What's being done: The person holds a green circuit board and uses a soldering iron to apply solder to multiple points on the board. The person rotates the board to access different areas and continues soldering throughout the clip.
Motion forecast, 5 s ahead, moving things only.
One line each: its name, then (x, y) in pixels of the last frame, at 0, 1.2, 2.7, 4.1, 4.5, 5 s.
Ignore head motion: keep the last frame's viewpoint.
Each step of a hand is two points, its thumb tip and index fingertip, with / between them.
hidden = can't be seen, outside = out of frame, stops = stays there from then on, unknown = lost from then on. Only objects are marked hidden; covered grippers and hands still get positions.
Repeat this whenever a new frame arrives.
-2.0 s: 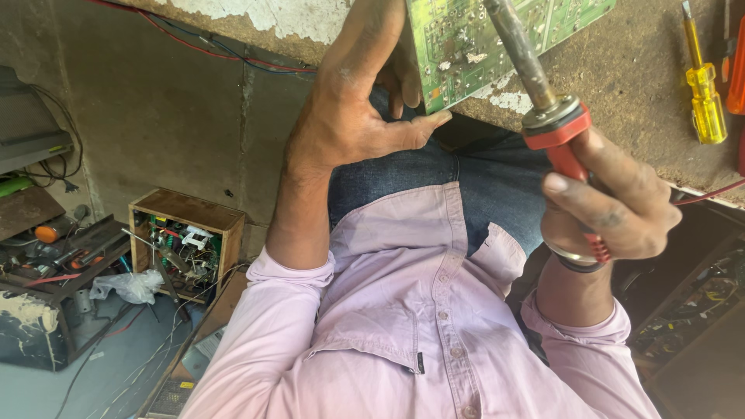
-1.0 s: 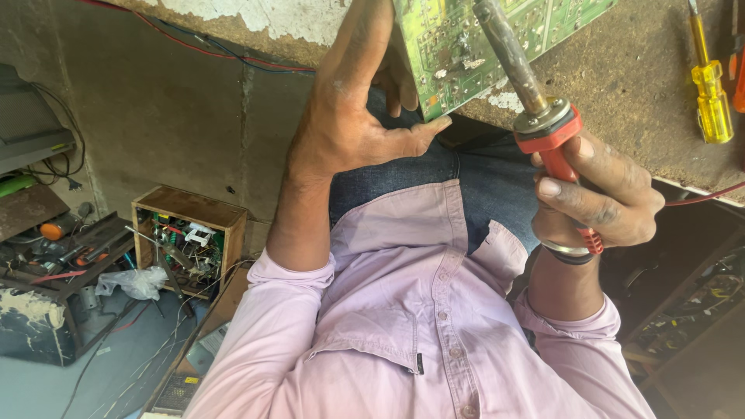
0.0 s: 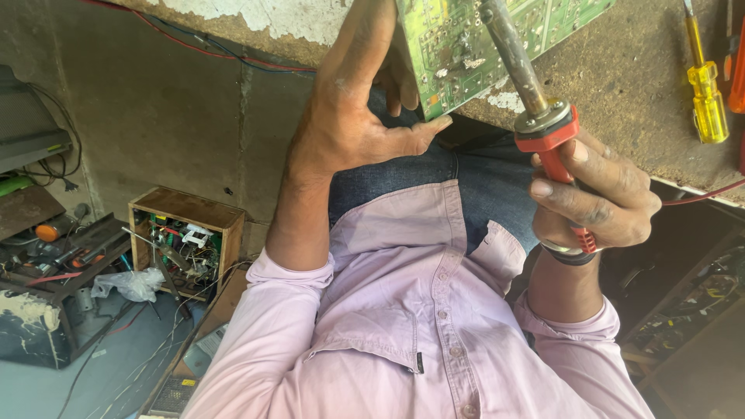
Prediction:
red-handled soldering iron: (545, 125) (522, 113) (567, 132) (555, 123) (552, 150) (553, 168)
left hand: (438, 125)/outside (437, 119)/outside (449, 127)/(431, 31) (463, 119)/(431, 20) stops
right hand: (528, 180)/(534, 186) (496, 159)/(501, 170) (617, 168)/(596, 147) (589, 164)/(584, 127) (553, 226)/(575, 186) (531, 207)/(543, 218)

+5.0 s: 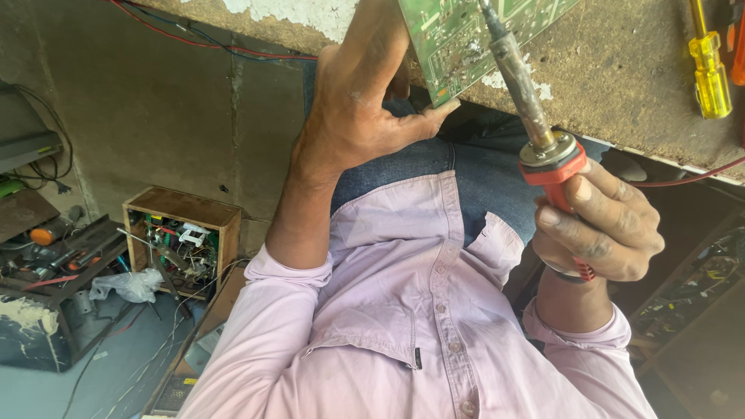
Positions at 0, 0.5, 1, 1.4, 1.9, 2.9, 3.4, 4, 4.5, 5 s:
red-handled soldering iron: (551, 156) (550, 154) (552, 151) (565, 149) (591, 123) (566, 138) (555, 149) (547, 152) (532, 158) (554, 135)
left hand: (453, 109)/(418, 5) (434, 114)/(411, 13) (445, 113)/(410, 15) (450, 111)/outside (452, 110)/outside (456, 106)/outside (455, 107)/outside (454, 107)/outside (453, 104)/outside (452, 104)/outside
right hand: (530, 197)/(542, 208) (530, 196)/(540, 206) (532, 205)/(544, 204) (534, 205)/(552, 204) (561, 176)/(580, 180) (553, 204)/(581, 188) (541, 209)/(570, 196) (536, 210)/(559, 201) (520, 195)/(528, 210) (560, 200)/(581, 182)

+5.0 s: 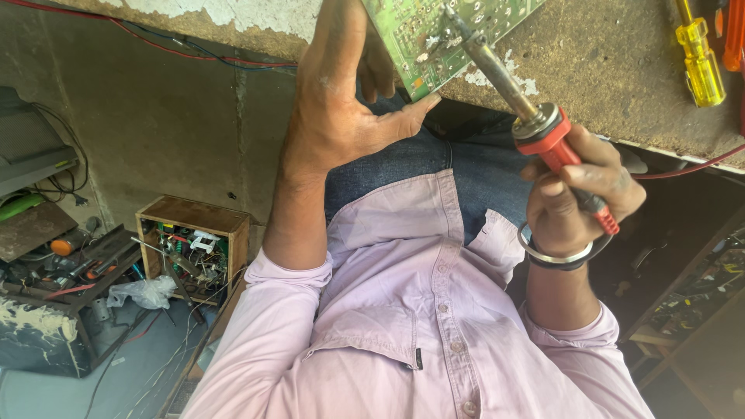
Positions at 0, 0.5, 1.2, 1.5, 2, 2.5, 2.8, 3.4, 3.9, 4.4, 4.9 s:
right hand: (549, 194)/(569, 174) (536, 200)/(555, 187) (551, 191)/(561, 188) (554, 190)/(562, 185) (549, 196)/(560, 187) (541, 201)/(549, 197) (541, 191)/(551, 194) (534, 203)/(546, 192) (534, 205)/(545, 196) (534, 204)/(545, 197) (528, 207)/(540, 198)

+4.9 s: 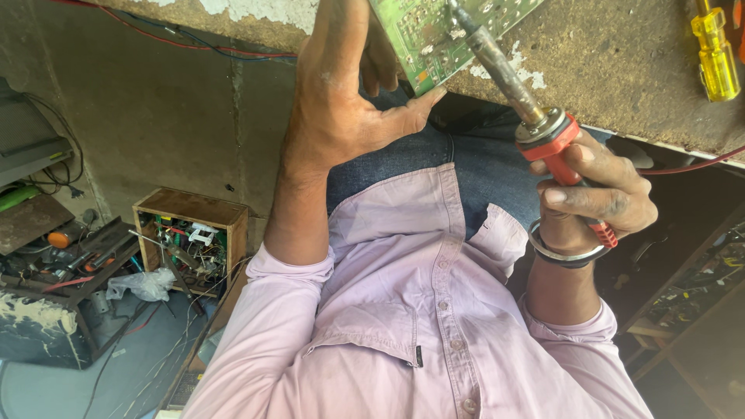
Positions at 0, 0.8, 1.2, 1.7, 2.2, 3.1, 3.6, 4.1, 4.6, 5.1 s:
red-handled soldering iron: (545, 133) (657, 116) (607, 147) (534, 146) (543, 140) (547, 136) (544, 144) (548, 145) (557, 150) (563, 139)
left hand: (439, 91)/outside (442, 94)/outside (440, 94)/outside (439, 94)/outside (434, 94)/outside (435, 92)/outside (433, 93)/outside (432, 97)/outside (434, 100)/outside (439, 106)/(397, 5)
right hand: (536, 204)/(549, 196) (603, 155)/(602, 172) (567, 205)/(570, 210) (514, 200)/(527, 202) (527, 197)/(538, 198) (536, 191)/(547, 198) (526, 199)/(536, 202) (535, 216)/(546, 207) (539, 218)/(554, 210) (561, 208)/(576, 188)

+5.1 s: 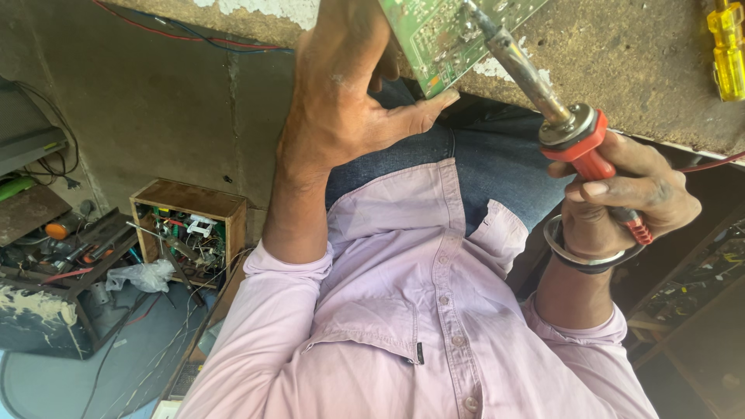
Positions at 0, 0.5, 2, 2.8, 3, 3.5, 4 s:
green circuit board: (452, 29) (444, 27) (434, 34) stops
red-handled soldering iron: (572, 132) (629, 123) (590, 124) (586, 113) (563, 127) (542, 132) (548, 133)
right hand: (569, 204)/(584, 182) (620, 195)/(641, 176) (575, 197)/(592, 176) (594, 176)/(614, 156) (545, 189)/(553, 179) (510, 176)/(513, 183) (518, 161)/(512, 182)

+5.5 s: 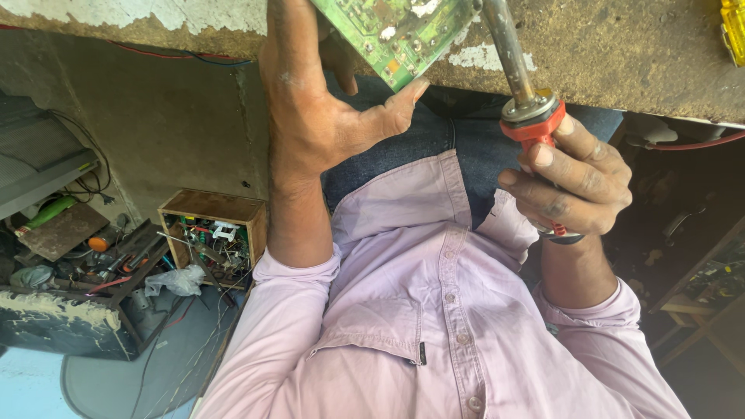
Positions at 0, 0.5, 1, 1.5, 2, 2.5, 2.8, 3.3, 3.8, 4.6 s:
red-handled soldering iron: (532, 118) (538, 114) (537, 118) (542, 105) (539, 106) (537, 107) (545, 106) (537, 106) (535, 108) (548, 110)
right hand: (512, 150)/(505, 173) (514, 148)/(508, 173) (512, 153)/(506, 176) (511, 152)/(513, 172) (507, 153)/(513, 171) (506, 156)/(510, 172) (509, 157)/(515, 173) (506, 158)/(509, 173) (504, 153)/(511, 173) (516, 158)/(520, 171)

